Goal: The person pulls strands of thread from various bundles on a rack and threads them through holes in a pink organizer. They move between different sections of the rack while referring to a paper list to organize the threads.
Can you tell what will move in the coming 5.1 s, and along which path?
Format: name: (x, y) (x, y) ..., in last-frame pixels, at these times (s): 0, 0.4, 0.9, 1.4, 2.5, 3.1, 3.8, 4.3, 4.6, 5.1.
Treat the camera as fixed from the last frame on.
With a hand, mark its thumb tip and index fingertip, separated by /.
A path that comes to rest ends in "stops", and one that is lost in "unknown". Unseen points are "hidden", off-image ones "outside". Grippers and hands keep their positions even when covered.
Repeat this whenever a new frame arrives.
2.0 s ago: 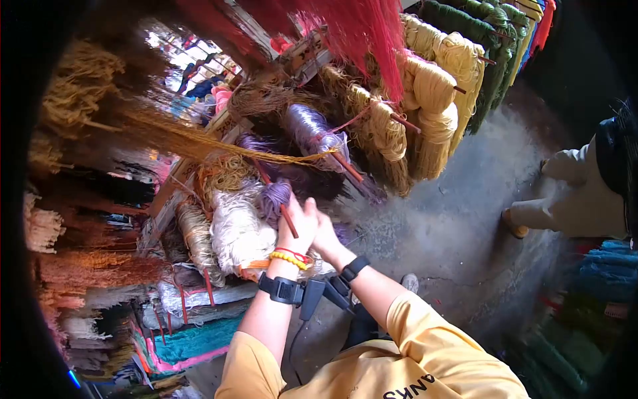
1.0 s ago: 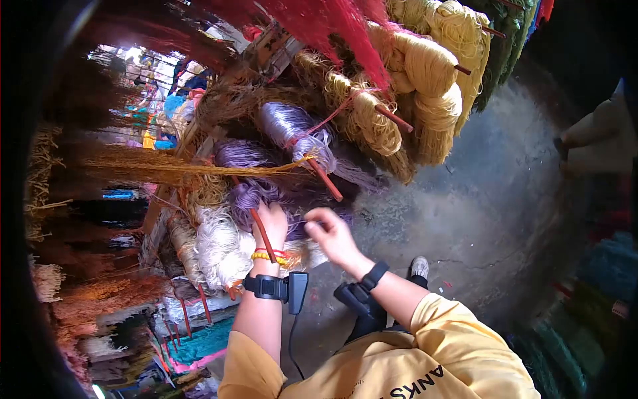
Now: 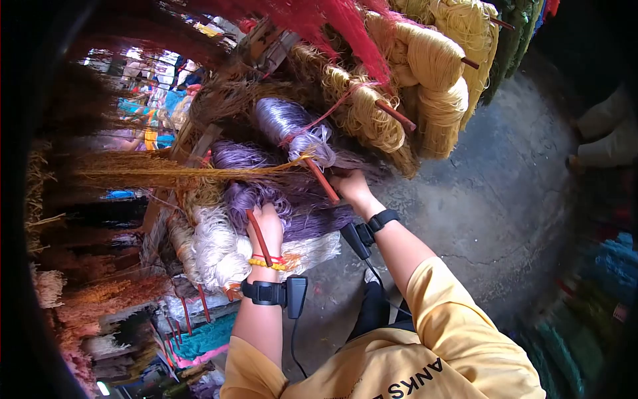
thin purple thread strand: hidden hidden hidden (354, 186) hidden hidden (367, 201) (472, 227) (532, 312) (229, 393)
left hand: (263, 202)/(264, 198) (266, 207)/(265, 196) (266, 202)/(264, 197) (266, 206)/(263, 195) (268, 203)/(269, 203) (272, 207)/(269, 207) (281, 208)/(266, 202) (347, 254)/(321, 223) (316, 355)/(319, 337) (233, 394)/(232, 391)
right hand: (331, 180)/(326, 171) (336, 181)/(332, 181) (348, 181)/(346, 184) (377, 182)/(372, 187) (333, 177)/(335, 174) (338, 184)/(338, 187) (404, 207)/(406, 211) (561, 291)/(558, 294) (469, 291)/(469, 290) (231, 395)/(231, 393)

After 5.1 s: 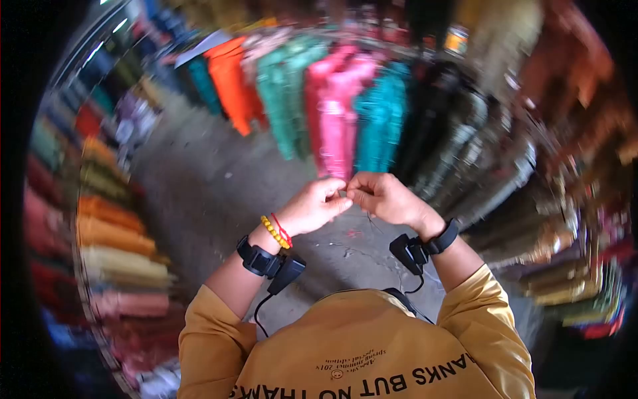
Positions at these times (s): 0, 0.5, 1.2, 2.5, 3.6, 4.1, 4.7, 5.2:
thin purple thread strand: (346, 191) (204, 161) (135, 147) (168, 75) (183, 63) (181, 63) (182, 64) (177, 65)
left hand: (349, 202)/(350, 198) (186, 185)/(187, 188) (135, 151)/(137, 153) (168, 74)/(169, 75) (185, 64)/(187, 63) (182, 64)/(183, 62) (183, 65)/(185, 63) (174, 69)/(175, 68)
right hand: (352, 198)/(353, 197) (213, 148)/(215, 146) (133, 144)/(135, 144) (168, 75)/(168, 74) (182, 64)/(183, 63) (180, 63)/(179, 61) (180, 64)/(181, 62) (185, 67)/(187, 67)

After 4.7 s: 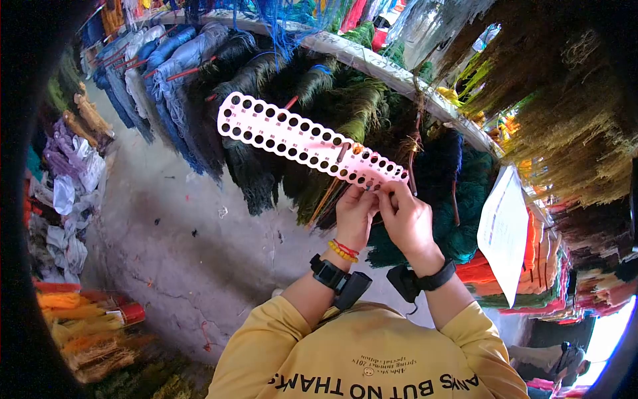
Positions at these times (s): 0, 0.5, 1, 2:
thin purple thread strand: (375, 190) (364, 199) (371, 205) hidden
left hand: (371, 191)/(373, 180) (338, 206)/(343, 203) (358, 219)/(363, 217) (280, 245)/(278, 233)
right hand: (383, 197)/(388, 193) (383, 203)/(385, 203) (378, 224)/(382, 218) (394, 186)/(388, 193)

